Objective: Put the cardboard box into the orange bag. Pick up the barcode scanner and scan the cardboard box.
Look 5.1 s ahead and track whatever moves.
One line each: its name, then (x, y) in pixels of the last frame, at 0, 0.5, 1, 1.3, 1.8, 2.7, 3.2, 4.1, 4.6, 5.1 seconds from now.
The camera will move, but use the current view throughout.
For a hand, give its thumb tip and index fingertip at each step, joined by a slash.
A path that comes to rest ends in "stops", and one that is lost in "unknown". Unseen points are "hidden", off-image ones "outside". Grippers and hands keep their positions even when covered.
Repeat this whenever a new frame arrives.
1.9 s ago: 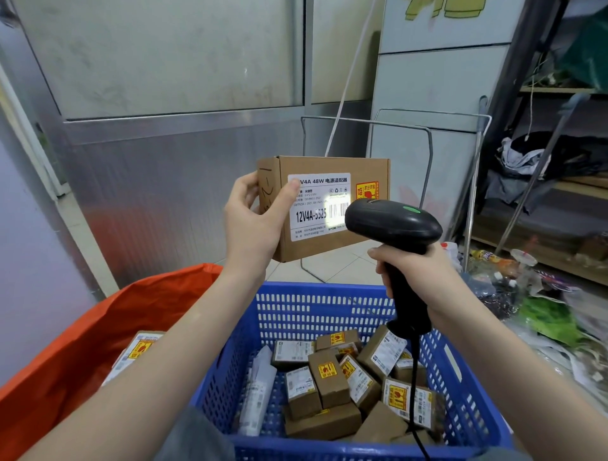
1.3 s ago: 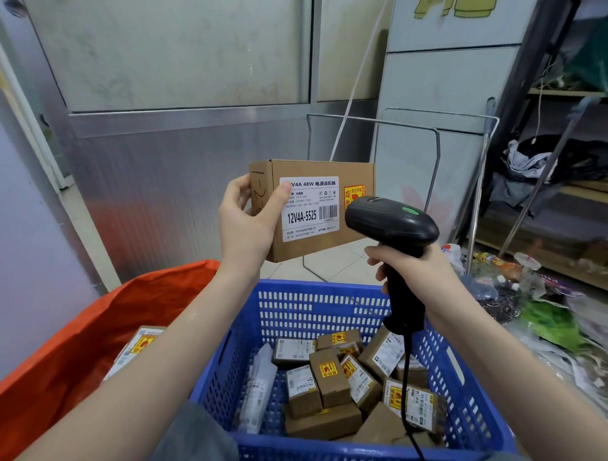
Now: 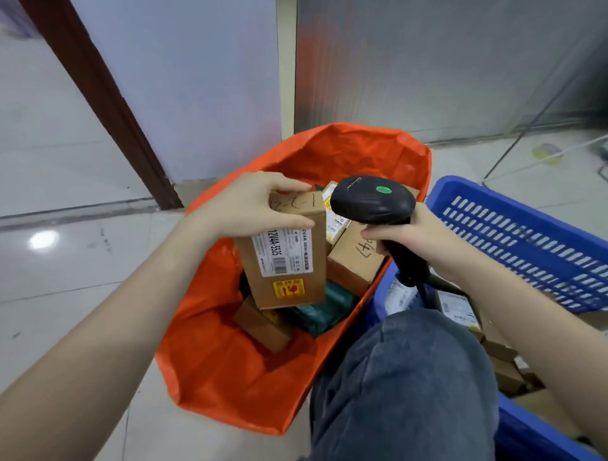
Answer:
black barcode scanner: (382, 215) (378, 245) (435, 234) (585, 251) outside outside outside outside outside outside
cardboard box with 12V4A label: (283, 251) (315, 296) (306, 299) (306, 299) hidden hidden hidden hidden hidden hidden
cardboard box with white label: outside outside outside outside outside (592, 338) outside outside outside outside
left hand: (315, 227)/(314, 190) (322, 304)/(332, 275) (381, 253)/(382, 217) (513, 246)/(508, 206) outside (582, 349)/(561, 316) outside outside outside outside
right hand: (359, 233)/(366, 226) (360, 257)/(362, 261) (412, 244)/(415, 253) (545, 255)/(550, 267) outside outside outside outside outside outside

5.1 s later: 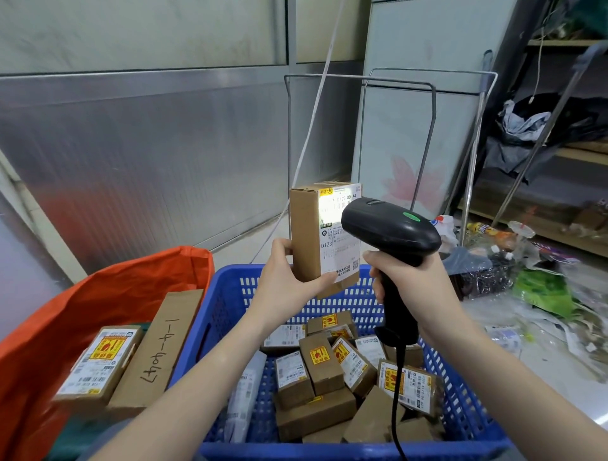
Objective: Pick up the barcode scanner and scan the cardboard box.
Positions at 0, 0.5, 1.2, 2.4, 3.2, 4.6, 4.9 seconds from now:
black barcode scanner: (395, 246) (393, 250) (393, 250) (386, 248) (395, 251) (177, 298) (133, 335)
cardboard box with white label: (325, 238) (322, 240) (317, 244) (332, 244) (307, 240) (32, 356) outside
left hand: (334, 271)/(302, 241) (331, 272)/(300, 245) (324, 273)/(294, 247) (343, 278)/(310, 250) (319, 269)/(284, 247) (76, 320)/(42, 301) (42, 385)/(48, 353)
right hand: (367, 253)/(372, 268) (364, 256)/(373, 274) (366, 259)/(373, 276) (362, 257)/(367, 270) (364, 262)/(375, 282) (157, 316)/(167, 322) (112, 356)/(123, 354)

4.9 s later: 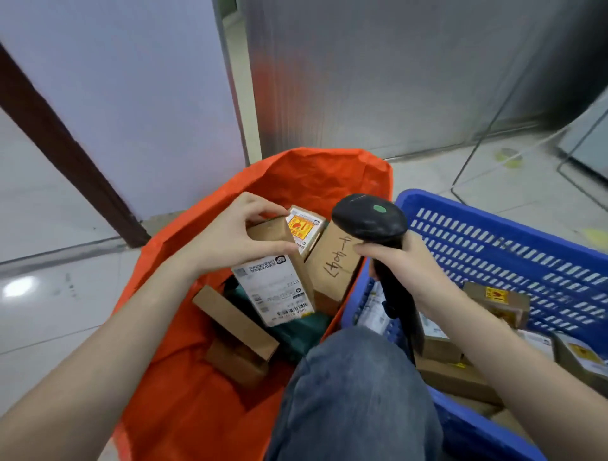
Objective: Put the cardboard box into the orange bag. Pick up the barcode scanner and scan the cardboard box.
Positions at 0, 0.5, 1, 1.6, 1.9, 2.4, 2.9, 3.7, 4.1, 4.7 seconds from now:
black barcode scanner: (378, 235) (347, 255) (420, 249) outside outside outside (595, 353) outside hidden hidden
cardboard box with white label: (275, 273) (277, 328) (270, 337) stops
cardboard box with fragile stickers: (476, 332) (476, 332) (476, 332) (476, 332) (476, 332) (477, 331) (465, 332) outside outside outside
left hand: (301, 248)/(293, 216) (297, 307)/(292, 278) (341, 245)/(340, 228) outside (581, 285)/(559, 260) (509, 325)/(468, 290) (499, 333)/(460, 292) outside outside outside
right hand: (352, 247)/(363, 249) (328, 265)/(331, 269) (396, 258)/(397, 265) outside outside (597, 345)/(596, 359) (571, 348)/(573, 349) outside unknown

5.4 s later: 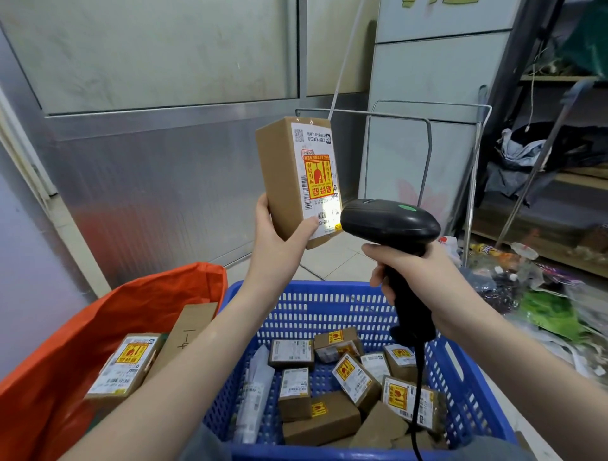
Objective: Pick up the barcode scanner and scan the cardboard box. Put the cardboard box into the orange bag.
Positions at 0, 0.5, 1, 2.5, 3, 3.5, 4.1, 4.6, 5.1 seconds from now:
black barcode scanner: (398, 240) (395, 241) (394, 243) (174, 299) (128, 353) (103, 365) (234, 290) (382, 298) (354, 330)
cardboard box with fragile stickers: (300, 181) (292, 182) (290, 187) (95, 301) (60, 381) (40, 424) hidden hidden hidden
left hand: (312, 214)/(279, 186) (305, 215)/(270, 185) (303, 219)/(272, 191) (95, 322)/(77, 313) (38, 393)/(29, 387) (35, 394)/(18, 387) (188, 293)/(176, 277) (324, 293)/(312, 278) (312, 330)/(299, 320)
right hand: (364, 246)/(369, 253) (361, 251)/(369, 268) (360, 251)/(370, 273) (157, 313)/(162, 318) (110, 368)/(115, 369) (87, 382)/(93, 386) (217, 303)/(219, 306) (365, 304)/(369, 311) (340, 333)/(345, 343)

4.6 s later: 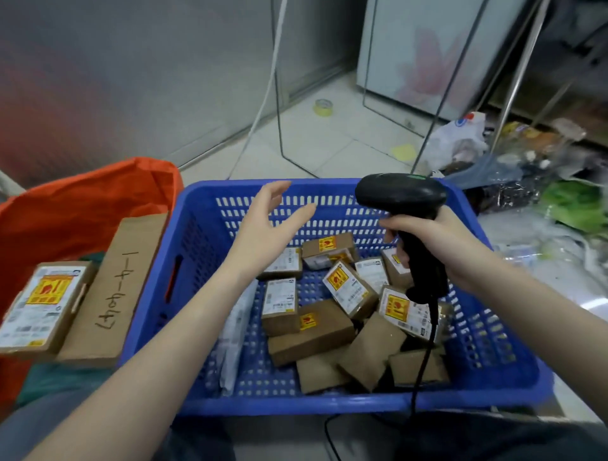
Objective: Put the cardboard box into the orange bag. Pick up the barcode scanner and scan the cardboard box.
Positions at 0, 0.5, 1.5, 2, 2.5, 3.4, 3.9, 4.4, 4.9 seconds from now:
black barcode scanner: (409, 210) (353, 245) (342, 239) (420, 127) (551, 81) (518, 117) (508, 124) (439, 118) (185, 163)
small cardboard box with white label: (280, 304) (280, 304) (295, 252) (335, 178) (329, 76) (285, 85) (277, 95) (231, 111) (7, 173)
left hand: (311, 203)/(292, 177) (296, 244)/(279, 231) (307, 253)/(284, 243) (348, 195)/(312, 102) outside (262, 2)/outside (258, 14)/outside (206, 42)/(154, 19) outside
right hand: (378, 219)/(385, 232) (333, 249)/(340, 261) (323, 243)/(327, 252) (365, 136)/(362, 127) (448, 114)/(458, 116) (422, 145)/(423, 162) (422, 154)/(425, 166) (364, 139)/(366, 116) (140, 177)/(151, 170)

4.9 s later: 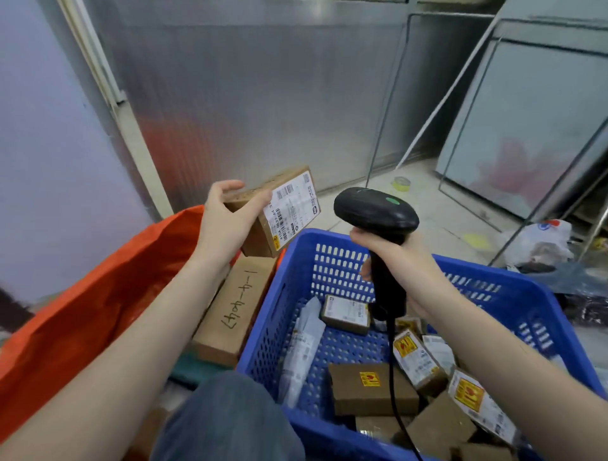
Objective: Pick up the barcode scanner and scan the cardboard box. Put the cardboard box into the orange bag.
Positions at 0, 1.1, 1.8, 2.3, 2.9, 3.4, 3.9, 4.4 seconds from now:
black barcode scanner: (382, 229) (312, 225) (493, 298) (465, 332) (448, 343) (494, 295) outside outside
small cardboard box with fragile stickers: (418, 361) (418, 361) (418, 361) (418, 361) (414, 358) (443, 291) (503, 193) (552, 130)
left hand: (266, 190)/(244, 179) (250, 199)/(238, 186) (420, 258)/(407, 239) (412, 317)/(394, 304) (417, 346)/(392, 337) (435, 283)/(409, 268) (483, 209)/(444, 179) (536, 154)/(478, 118)
right hand: (351, 231)/(353, 227) (289, 231)/(292, 232) (464, 297)/(468, 304) (444, 330)/(446, 332) (432, 340)/(431, 338) (468, 295)/(468, 293) (574, 246)/(575, 234) outside

